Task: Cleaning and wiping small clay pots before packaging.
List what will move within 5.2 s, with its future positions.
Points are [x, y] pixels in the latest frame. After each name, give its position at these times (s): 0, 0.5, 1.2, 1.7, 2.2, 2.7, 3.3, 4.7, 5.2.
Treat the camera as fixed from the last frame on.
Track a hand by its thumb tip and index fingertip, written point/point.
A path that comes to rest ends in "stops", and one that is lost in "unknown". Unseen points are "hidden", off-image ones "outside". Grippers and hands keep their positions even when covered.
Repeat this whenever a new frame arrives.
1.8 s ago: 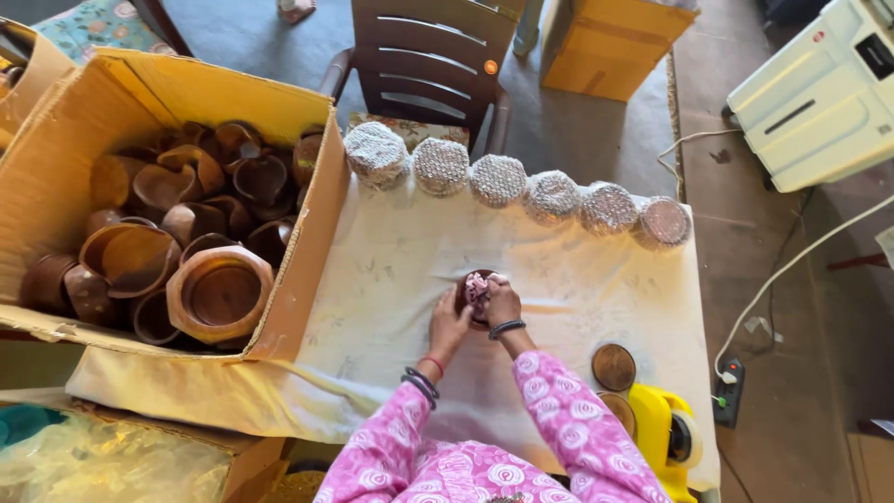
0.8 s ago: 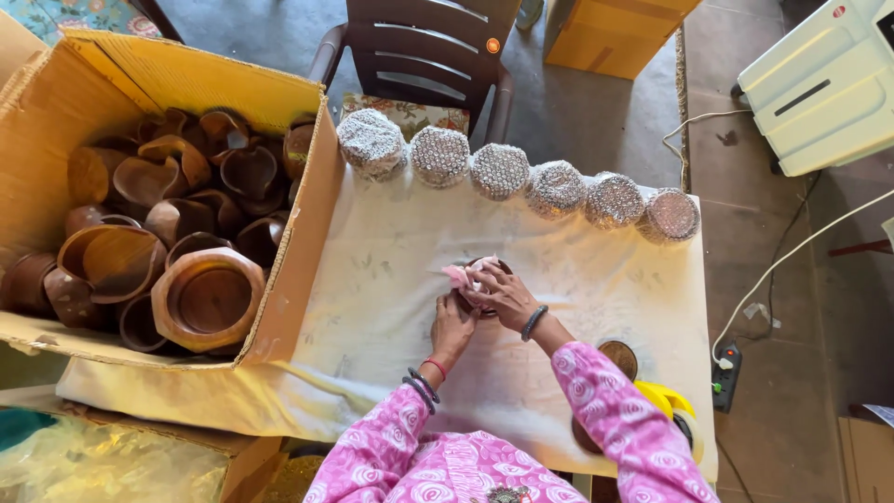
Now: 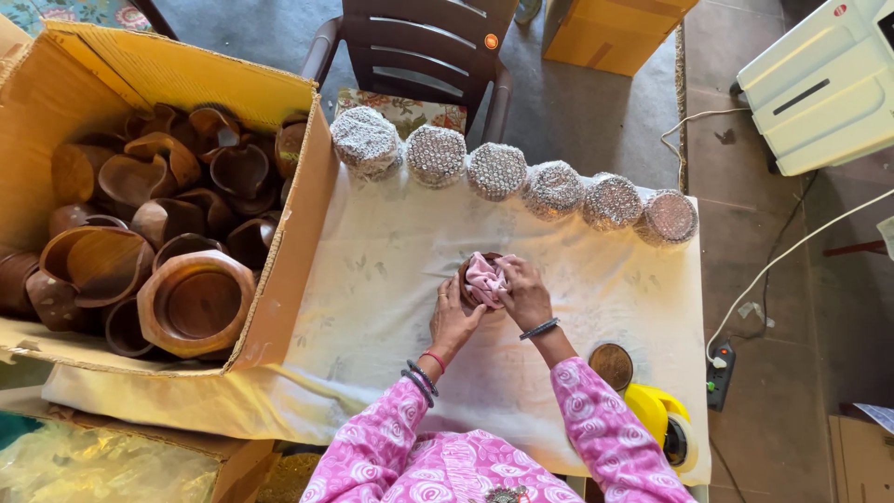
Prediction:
pink wiping cloth: [483, 279] [480, 273] [470, 275] [474, 263] [488, 265] [524, 272] [493, 267] [506, 284] [482, 291]
left hand: [483, 306]/[454, 271] [472, 294]/[461, 262] [463, 279]/[458, 260] [462, 278]/[462, 271] [465, 281]/[464, 271] [469, 298]/[439, 284] [455, 274]/[452, 272] [467, 272]/[463, 255] [469, 274]/[469, 256]
right hand: [495, 290]/[500, 262] [480, 282]/[478, 264] [469, 284]/[471, 267] [478, 273]/[471, 253] [484, 275]/[484, 261] [532, 279]/[542, 269] [495, 263]/[504, 262] [505, 281]/[515, 272] [482, 297]/[479, 272]

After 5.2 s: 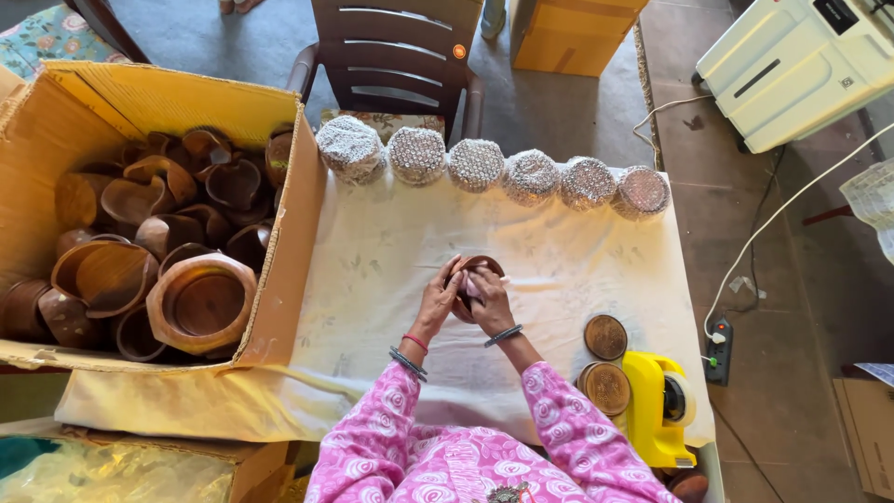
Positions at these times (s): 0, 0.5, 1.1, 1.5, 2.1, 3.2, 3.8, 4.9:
pink wiping cloth: [474, 285] [503, 317] [536, 352] [538, 325] [543, 332] [526, 331] [456, 276] [447, 301]
round wooden coaster: [605, 386] [605, 386] [605, 386] [605, 386] [603, 376] [460, 304] [441, 306] [420, 307]
left hand: [460, 271]/[459, 254] [473, 281]/[471, 261] [446, 274]/[443, 258] [464, 308]/[462, 295] [523, 342]/[522, 319] [432, 279]/[466, 269] [413, 288]/[444, 274] [404, 286]/[406, 284]
right hand: [475, 291]/[469, 268] [478, 310]/[474, 298] [544, 350]/[542, 339] [508, 351]/[527, 315] [582, 394]/[610, 354] [518, 344]/[523, 321] [454, 284]/[458, 262] [453, 295]/[443, 291]

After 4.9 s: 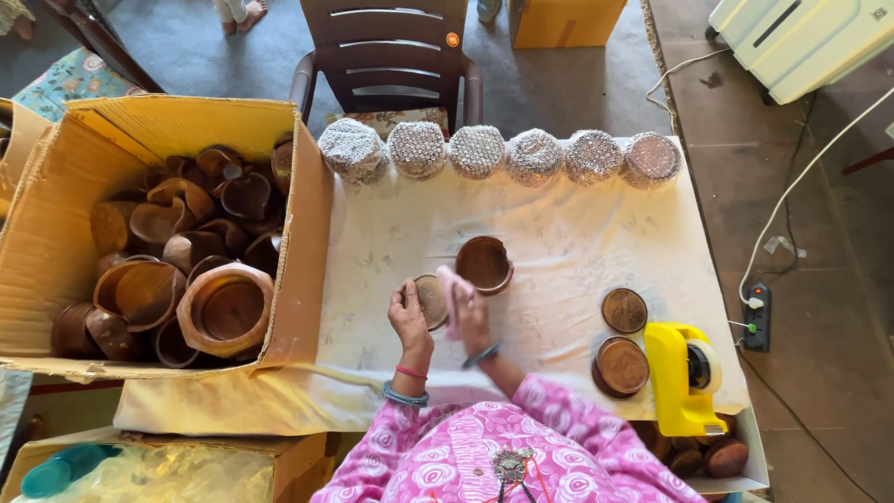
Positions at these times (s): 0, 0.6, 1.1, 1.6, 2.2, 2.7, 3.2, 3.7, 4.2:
pink wiping cloth: [451, 293] [417, 317] [471, 298] [469, 293] [565, 345] [563, 337] [562, 335] stops
round wooden coaster: [427, 302] [434, 296] [446, 304] [454, 307] [485, 264] [486, 262] [480, 262] stops
left hand: [409, 283]/[413, 281] [411, 280]/[438, 262] [427, 282]/[428, 275] [438, 292]/[455, 284] [479, 266]/[477, 266] [476, 270]/[468, 269] [471, 272]/[460, 275] [497, 293]/[487, 270] [487, 294]/[481, 263]
right hand: [457, 287]/[449, 284] [420, 331]/[416, 305] [481, 291]/[466, 289] [472, 291]/[473, 279] [566, 339]/[576, 333] [563, 333]/[573, 329] stops

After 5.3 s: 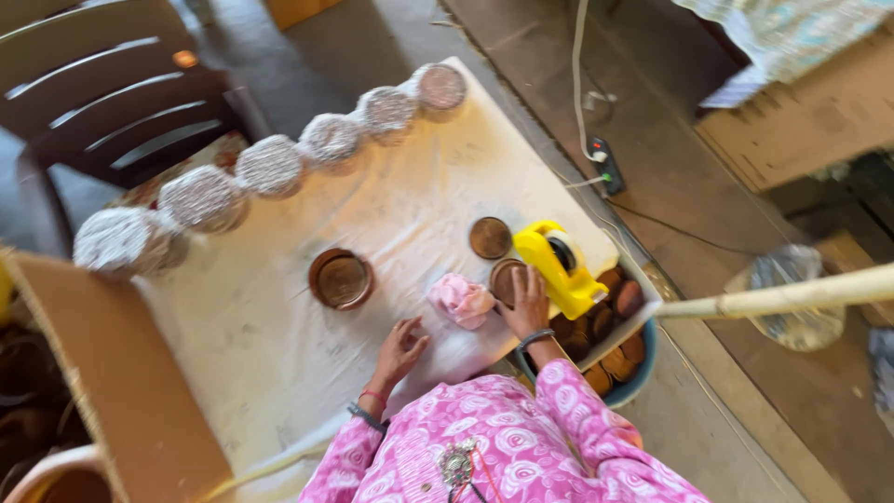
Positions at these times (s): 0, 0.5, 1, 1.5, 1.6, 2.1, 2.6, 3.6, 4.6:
pink wiping cloth: [460, 300] [460, 300] [447, 300] [414, 306] [364, 334] [329, 345] [368, 291] [330, 282] [325, 339]
round wooden coaster: [511, 281] [446, 298] [357, 322] [352, 321] [357, 313] [310, 325] [337, 316] [315, 329] [307, 330]
left hand: [428, 339]/[422, 317] [420, 320]/[421, 310] [320, 311]/[366, 283] [315, 309]/[353, 280] [324, 305]/[363, 278] [283, 323]/[307, 286] [311, 305]/[327, 291] [298, 320]/[317, 291] [287, 322]/[321, 287]
right hand: [498, 300]/[518, 264] [525, 293]/[534, 286] [419, 327]/[423, 291] [399, 314]/[400, 300] [358, 342]/[349, 323] [321, 353]/[305, 329] [355, 291]/[351, 283] [315, 294]/[310, 271] [311, 352]/[295, 328]

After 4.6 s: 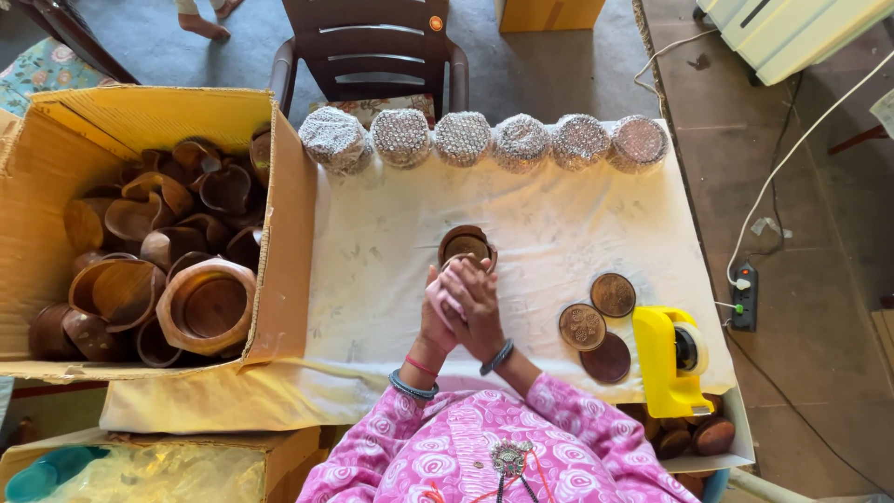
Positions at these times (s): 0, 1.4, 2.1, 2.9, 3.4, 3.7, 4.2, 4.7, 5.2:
pink wiping cloth: [443, 298] [530, 331] [588, 325] [536, 292] [417, 259] [394, 299] [404, 264] [419, 253] [409, 263]
round wooden coaster: [460, 281] [474, 255] [465, 254] stops
carved round wooden coaster: [583, 327] [583, 327] [578, 320] [486, 309] [429, 293] [389, 277] [391, 278] [404, 275] [412, 293]
left hand: [432, 266]/[473, 254] [459, 275]/[450, 267] [489, 317]/[493, 320] [451, 271]/[495, 264] [394, 270]/[429, 249] [352, 270]/[378, 242] [353, 267]/[379, 238] [374, 265]/[386, 243] [381, 269]/[419, 250]
right hand: [444, 301]/[444, 274] [527, 324]/[533, 313] [569, 334]/[604, 308] [533, 279]/[541, 268] [410, 262]/[414, 235] [392, 300]/[396, 271] [398, 261]/[401, 235] [413, 240]/[415, 226] [411, 260]/[411, 239]

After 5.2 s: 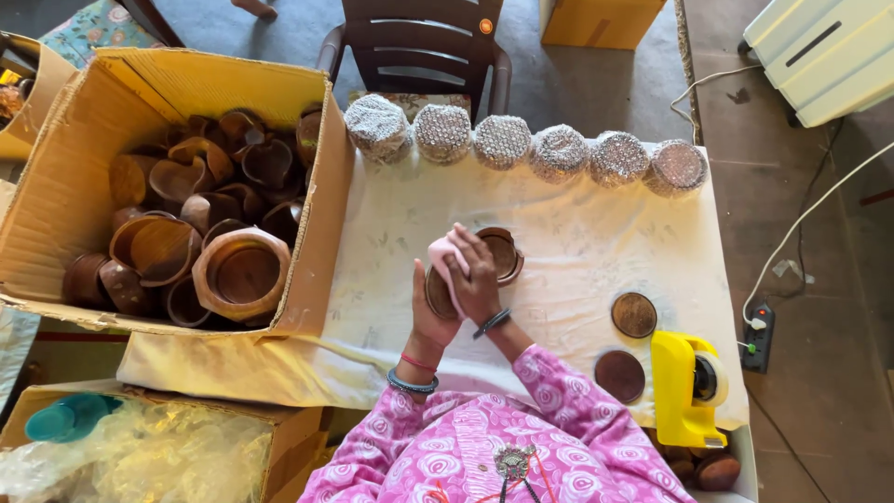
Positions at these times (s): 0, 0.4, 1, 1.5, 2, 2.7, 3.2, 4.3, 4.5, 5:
pink wiping cloth: [446, 260] [425, 294] [448, 328] [463, 269] [493, 291] [448, 299] [472, 275] [470, 260] [456, 284] [484, 268]
carved round wooden coaster: [443, 291] [446, 284] [449, 275] [456, 294] [452, 295] [444, 285] [455, 286] [459, 287] [450, 274] [460, 270]
left hand: [416, 263]/[454, 249] [415, 267]/[451, 247] [421, 269]/[444, 262] [448, 281]/[458, 270] [416, 263]/[448, 246] [415, 271]/[452, 250] [442, 273]/[453, 251] [437, 268]/[464, 253] [426, 260]/[452, 241] [430, 255]/[453, 247]
right hand: [448, 258]/[450, 237] [418, 303]/[417, 275] [441, 326]/[438, 316] [460, 268]/[464, 249] [521, 264]/[499, 266] [445, 298]/[445, 272] [475, 260]/[474, 247] [467, 266]/[470, 239] [453, 293]/[455, 268] [479, 262]/[484, 241]

